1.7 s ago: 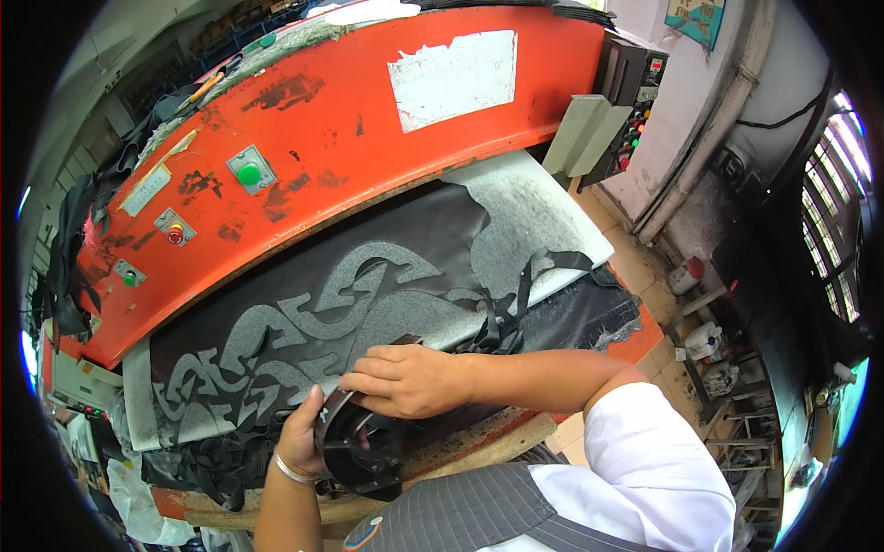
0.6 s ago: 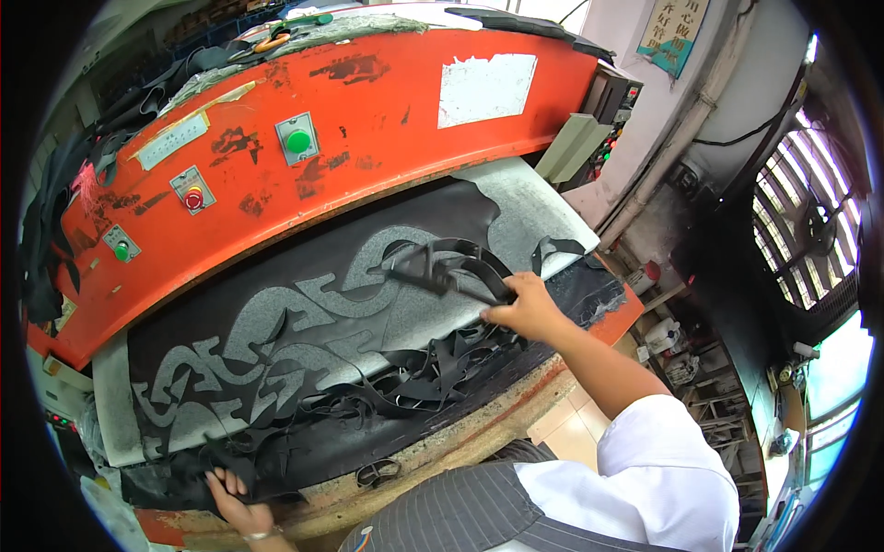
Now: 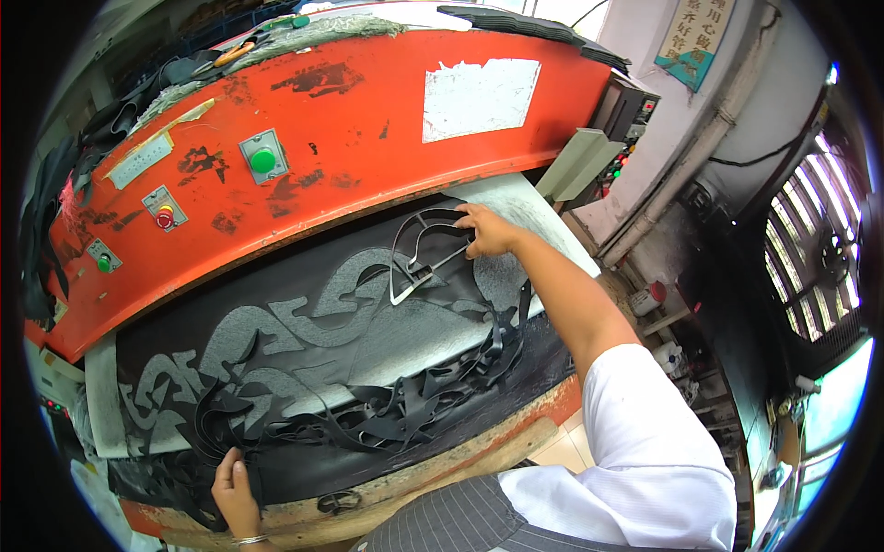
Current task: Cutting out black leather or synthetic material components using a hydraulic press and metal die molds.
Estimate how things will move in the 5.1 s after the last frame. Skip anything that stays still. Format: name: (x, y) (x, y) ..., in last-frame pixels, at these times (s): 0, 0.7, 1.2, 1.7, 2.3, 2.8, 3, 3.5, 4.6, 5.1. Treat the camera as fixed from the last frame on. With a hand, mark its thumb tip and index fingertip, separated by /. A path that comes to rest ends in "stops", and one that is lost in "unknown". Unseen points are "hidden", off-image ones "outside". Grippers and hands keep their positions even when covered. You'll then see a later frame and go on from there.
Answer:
large curved metal cutting die: (431, 253) (442, 254) (444, 241) (448, 245) (456, 255) (455, 259) (455, 248) (444, 244) (432, 238) (431, 241)
left hand: (237, 462)/(234, 451) (447, 337)/(434, 321) (447, 342)/(439, 332) (448, 342)/(443, 335) (450, 339)/(445, 332) (451, 345)/(447, 340) (450, 343)/(446, 338) (451, 340)/(448, 334) (470, 305)/(459, 299) (472, 307)/(462, 302)
right hand: (467, 258)/(453, 227) (458, 322)/(454, 275) (467, 295)/(463, 263) (475, 307)/(470, 256) (418, 243)/(408, 245) (465, 230)/(467, 228) (469, 224)/(475, 228) (451, 213)/(455, 213) (466, 250)/(460, 235) (466, 252)/(461, 237)

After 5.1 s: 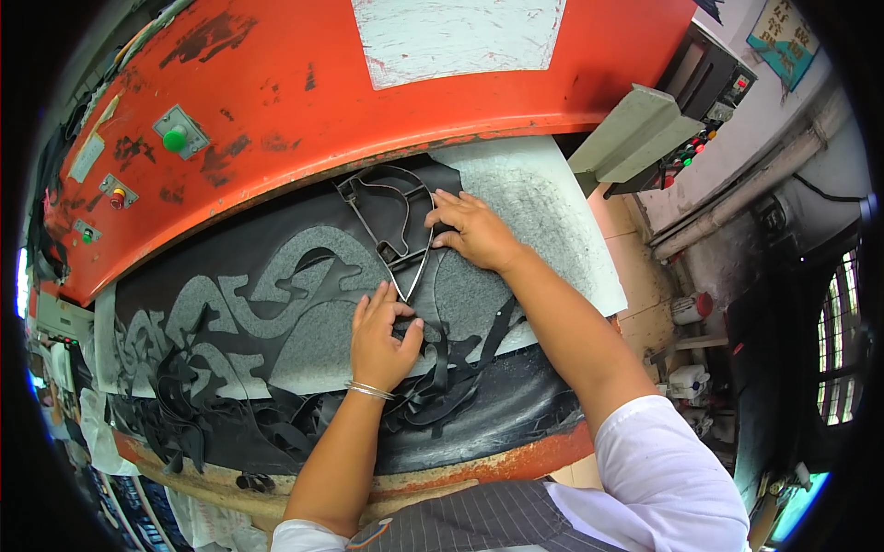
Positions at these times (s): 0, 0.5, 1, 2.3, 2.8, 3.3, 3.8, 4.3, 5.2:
large curved metal cutting die: (391, 224) (396, 234) (396, 234) (396, 234) (396, 234) (396, 234) (389, 218) (389, 268) (417, 485)
left hand: (417, 323)/(406, 314) (409, 322)/(399, 310) (394, 325)/(394, 313) (105, 325)/(91, 314) (337, 509)/(338, 500) (347, 505)/(344, 500) (347, 497)/(341, 497) (343, 495)/(338, 496) (409, 326)/(400, 326)
right hand: (435, 244)/(431, 223) (451, 206)/(454, 161) (429, 306)/(431, 216) (163, 294)/(175, 280) (350, 511)/(356, 489) (364, 449)/(373, 420) (386, 267)/(392, 242) (417, 338)/(424, 321) (372, 301)/(367, 265)

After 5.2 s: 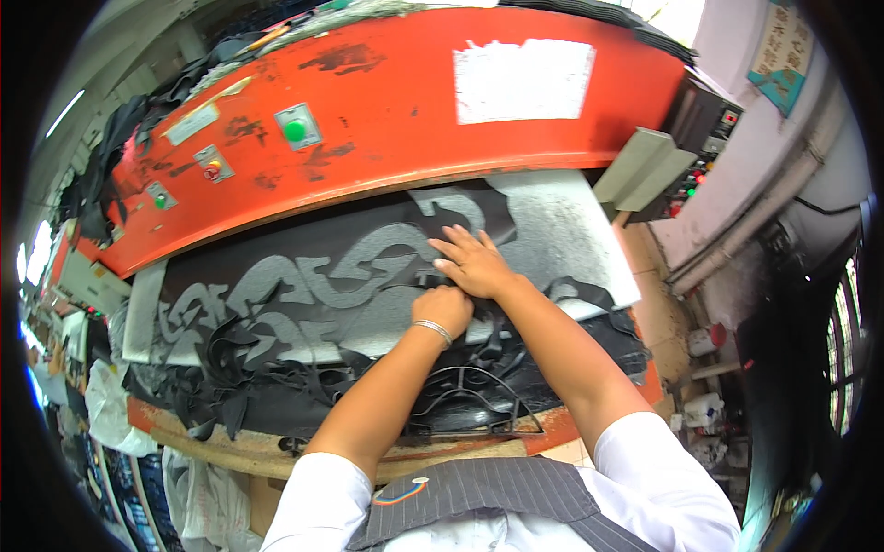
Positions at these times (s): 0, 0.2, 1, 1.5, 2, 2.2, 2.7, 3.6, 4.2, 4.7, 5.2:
large curved metal cutting die: (470, 407) (470, 407) (441, 423) (442, 428) (459, 453) (461, 460) (417, 450) (403, 442) hidden hidden (430, 450)
stack of cut black leather pieces: (228, 356) (228, 356) (236, 370) (196, 400) (200, 422) (200, 422) (196, 425) (191, 515) outside hidden hidden
left hand: (465, 301)/(454, 305) (511, 357)/(500, 365) (242, 379)/(225, 402) (210, 388)/(214, 383) (442, 424)/(448, 413) (409, 437)/(407, 433) (190, 422)/(193, 417) (193, 537)/(186, 527) outside outside (148, 513)/(167, 508)
right hand: (439, 274)/(436, 249) (443, 276)/(436, 253) (462, 456)/(456, 403) (455, 462)/(468, 397) (477, 484)/(477, 428) (487, 480)/(469, 428) (450, 482)/(431, 431) (434, 475)/(410, 427) (427, 455)/(404, 412) (438, 466)/(411, 431) (326, 479)/(315, 452)

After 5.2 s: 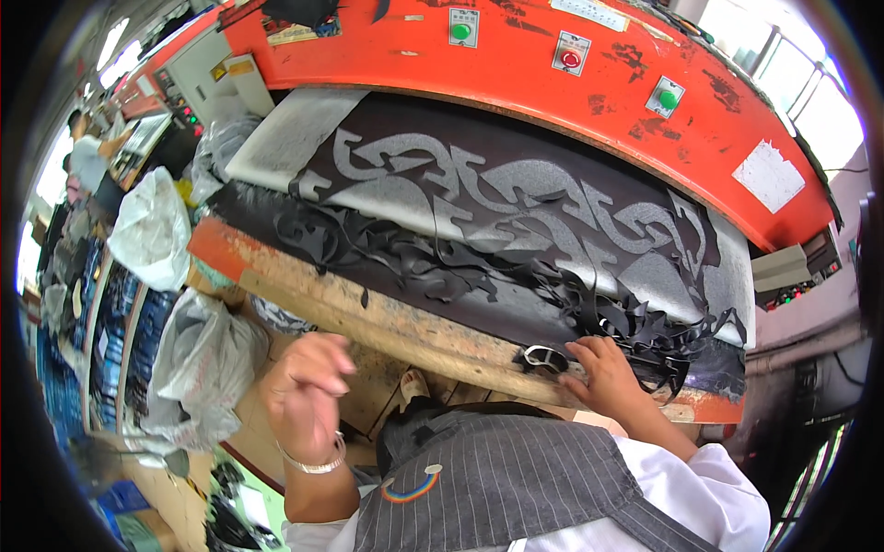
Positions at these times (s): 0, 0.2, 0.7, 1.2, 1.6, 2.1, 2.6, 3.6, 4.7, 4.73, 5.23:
small metal cutting die: (544, 359) (531, 355) (516, 333) (317, 152) (294, 145) (280, 119) hidden hidden (546, 148) (579, 160) (680, 204)
left hand: (289, 411)/(335, 399) (159, 423)/(267, 445) (113, 251)/(121, 250) (96, 276)/(120, 256) (106, 298)/(133, 277) (303, 202)/(317, 206) (470, 59)/(462, 68) (363, 279)/(350, 286) (374, 278)/(358, 282) (385, 280)/(369, 285) (427, 292)/(406, 301)
right hand: (566, 380)/(571, 347) (544, 373)/(546, 340) (535, 357)/(537, 328) (338, 178)/(349, 161) (319, 176)/(327, 146) (415, 142)/(447, 106) (720, 126)/(744, 153) (322, 127)/(330, 132) (519, 166)/(525, 155) (561, 179)/(566, 168) (672, 215)/(680, 202)

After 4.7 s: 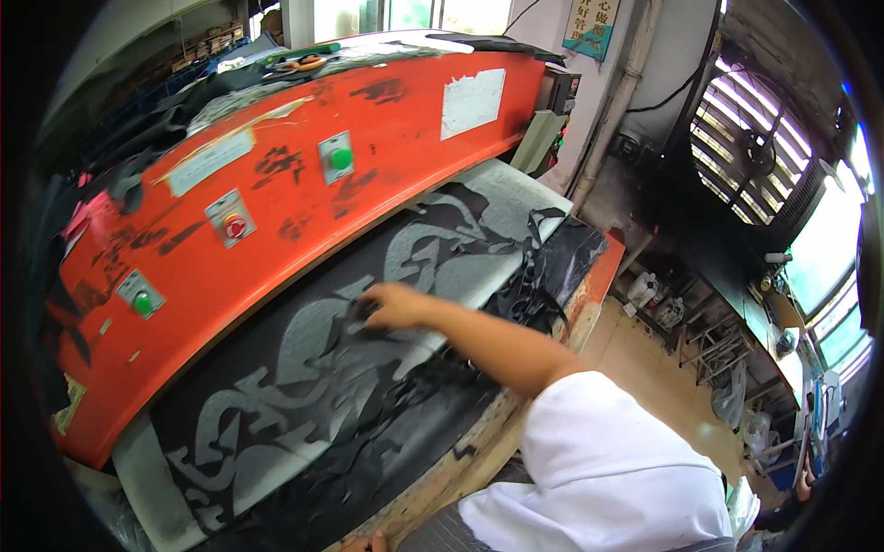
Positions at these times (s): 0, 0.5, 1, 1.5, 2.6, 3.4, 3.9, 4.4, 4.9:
small metal cutting die: (362, 310) (453, 207) (449, 214) (453, 209) (466, 213) (448, 210) (444, 203) (455, 208) (465, 213)
left hand: (385, 536)/(381, 544) (411, 510)/(409, 524) (412, 512)/(406, 526) (253, 425)/(230, 421) (502, 463)/(500, 467) (491, 459)/(494, 456) (307, 430)/(301, 428) (215, 391)/(192, 378) (511, 450)/(503, 456)
right hand: (366, 335)/(357, 316) (455, 220)/(449, 202) (459, 231)/(451, 208) (441, 221)/(443, 191) (457, 214)/(468, 215) (453, 219)/(454, 200) (433, 214)/(440, 184) (390, 214)/(402, 204) (463, 214)/(470, 222)

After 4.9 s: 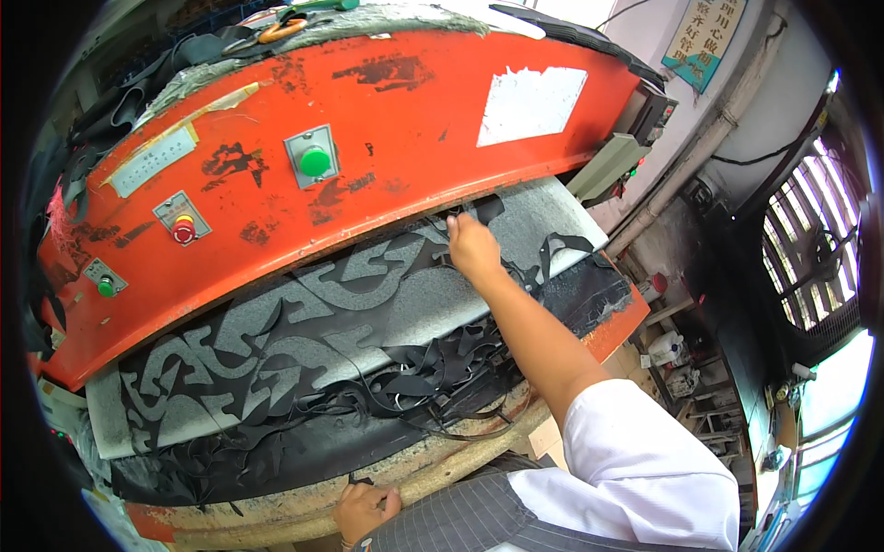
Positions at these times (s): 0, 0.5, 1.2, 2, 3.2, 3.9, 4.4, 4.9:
small metal cutting die: (450, 218) (430, 195) (441, 199) (513, 239) (571, 260) (508, 226) (511, 242) (522, 243)
black leather sheet with cutouts: (304, 324) (304, 324) (304, 324) (305, 333) hidden (322, 327) stops
left hand: (395, 495)/(389, 495) (394, 459)/(381, 464) (405, 494)/(399, 509) (165, 375)/(151, 375) unknown
right hand: (446, 220)/(455, 229) (420, 198)/(444, 196) (436, 195)/(453, 198) (498, 254)/(510, 235) (550, 268)/(568, 251) (511, 238)/(513, 213) (516, 268)/(516, 232) (508, 266)/(519, 227)

